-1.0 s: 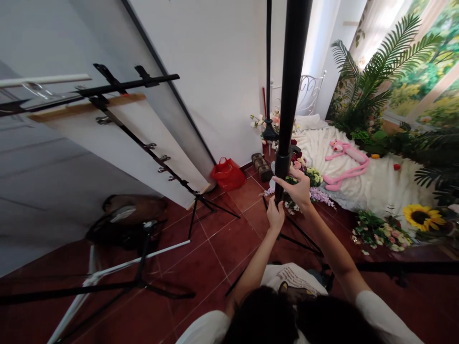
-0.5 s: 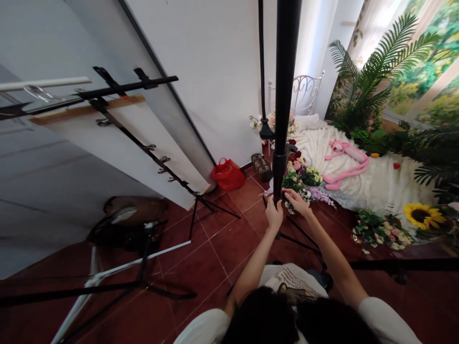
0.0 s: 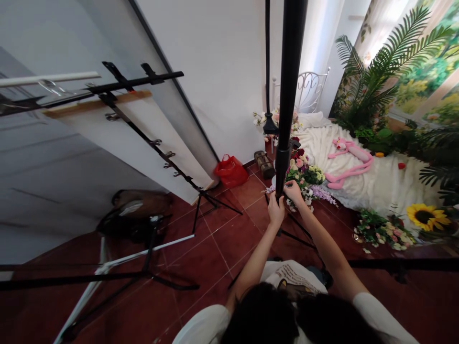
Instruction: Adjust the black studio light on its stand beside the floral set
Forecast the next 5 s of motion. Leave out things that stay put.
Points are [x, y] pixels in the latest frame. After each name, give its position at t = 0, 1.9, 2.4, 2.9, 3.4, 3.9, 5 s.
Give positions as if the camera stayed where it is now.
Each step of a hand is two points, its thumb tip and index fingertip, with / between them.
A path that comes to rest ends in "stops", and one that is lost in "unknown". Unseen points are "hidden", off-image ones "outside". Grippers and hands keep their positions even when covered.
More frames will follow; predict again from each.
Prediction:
black studio light with red stripe on stand: [409, 265] outside outside outside outside outside [439, 225]
black dome reflector light on stand: [285, 124] [282, 202] [282, 202] [282, 202] [282, 202] [282, 202] [287, 119]
left hand: [281, 196]/[279, 191] [404, 261]/[403, 260] [401, 261]/[400, 257] [396, 270]/[403, 261] [401, 265]/[402, 265] [404, 266]/[405, 264] [277, 197]/[279, 191]
right hand: [282, 185]/[285, 183] [397, 276]/[400, 279] outside [409, 259]/[429, 261] [403, 277]/[412, 280] [395, 277]/[401, 285] unknown

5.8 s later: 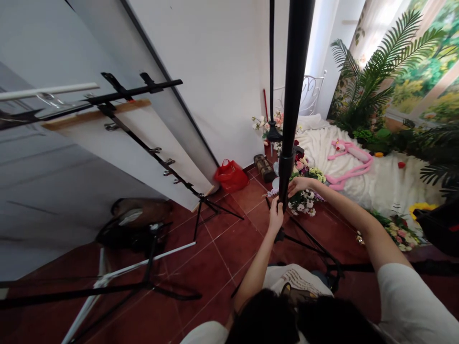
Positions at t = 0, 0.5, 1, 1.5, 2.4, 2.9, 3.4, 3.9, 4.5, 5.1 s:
black studio light with red stripe on stand: [442, 229] [442, 229] [442, 229] [442, 229] [442, 229] [442, 229] [442, 229] outside outside outside
black dome reflector light on stand: [290, 129] [288, 128] [288, 129] [289, 110] [288, 110] [288, 109] [314, 211] stops
left hand: [280, 203]/[282, 197] [280, 202]/[282, 197] [279, 203]/[280, 196] [283, 205]/[279, 195] [283, 204]/[282, 196] [283, 204]/[281, 196] [310, 233]/[309, 236] [414, 267]/[415, 265] [412, 269]/[409, 269] [412, 270]/[414, 265]
right hand: [291, 198]/[286, 195] [289, 197]/[289, 194] [276, 170]/[281, 158] [275, 197]/[281, 193] [287, 189]/[290, 189] [285, 190]/[289, 189] [333, 235]/[333, 237] [409, 285]/[401, 279] [413, 278]/[419, 281] [448, 261]/[453, 258]

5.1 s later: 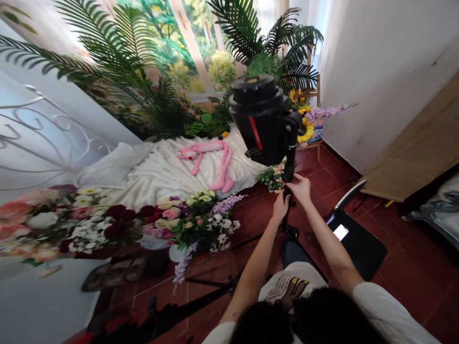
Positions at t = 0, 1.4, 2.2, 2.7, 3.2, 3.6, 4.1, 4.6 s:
black studio light with red stripe on stand: [265, 124] [263, 114] [272, 215] stops
black dome reflector light on stand: [161, 318] [161, 318] [161, 318] hidden hidden hidden hidden outside
left hand: [288, 196]/[287, 190] [288, 195]/[287, 190] [215, 299]/[214, 309] [150, 333]/[149, 317] [150, 332]/[150, 316] [147, 335]/[152, 316] [152, 331]/[147, 318] [149, 332]/[149, 318]
right hand: [285, 181]/[285, 175] [293, 206]/[294, 201] [232, 237]/[231, 240] [150, 313]/[149, 309] [138, 309]/[124, 308] [159, 325]/[141, 324] outside [128, 324]/[119, 319]

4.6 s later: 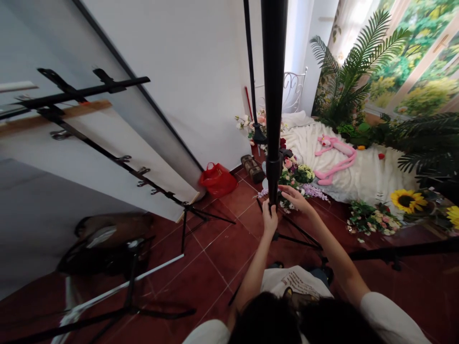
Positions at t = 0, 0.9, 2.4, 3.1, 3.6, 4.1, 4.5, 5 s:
black studio light with red stripe on stand: [416, 250] [416, 250] outside outside outside [455, 208] [456, 209] [449, 210]
black dome reflector light on stand: [274, 119] [274, 123] [278, 207] stops
left hand: [272, 205]/[273, 200] [273, 206]/[272, 198] [405, 250]/[403, 251] [403, 252]/[402, 250] [398, 257]/[404, 252] [401, 254]/[401, 253] [402, 254]/[402, 254] [333, 243]/[337, 235]
right hand: [282, 194]/[278, 188] [275, 193]/[277, 191] [397, 266]/[397, 267] [437, 238]/outside [402, 247]/[420, 243] [400, 270]/[393, 271] [396, 268]/[404, 275] [350, 250]/[353, 249]

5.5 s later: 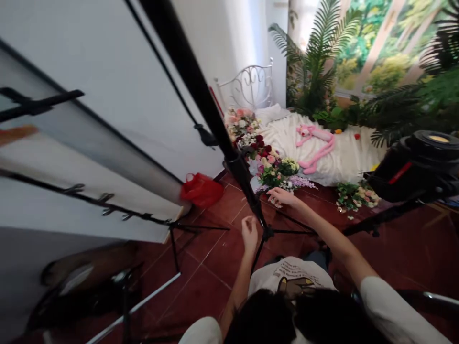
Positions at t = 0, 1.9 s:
black dome reflector light on stand: [208, 110] [225, 106]
left hand: [253, 219]/[253, 219] [263, 203]/[251, 193]
right hand: [268, 194]/[268, 197] [241, 199]/[245, 191]

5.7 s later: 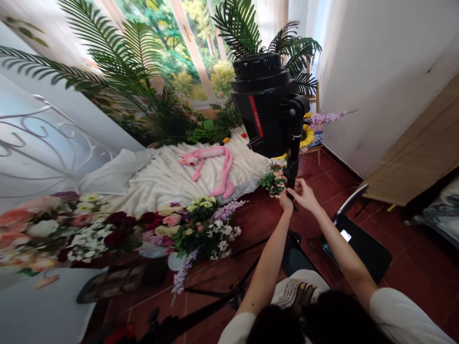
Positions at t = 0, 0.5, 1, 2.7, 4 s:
black studio light with red stripe on stand: [269, 113] [269, 111] [269, 111] [280, 213] [280, 213]
black dome reflector light on stand: [161, 330] [161, 330] [161, 330] outside outside
right hand: [289, 191]/[292, 185] [296, 209]/[300, 215] [291, 220]/[292, 216] [152, 318]/[144, 320] [120, 330]/[117, 335]

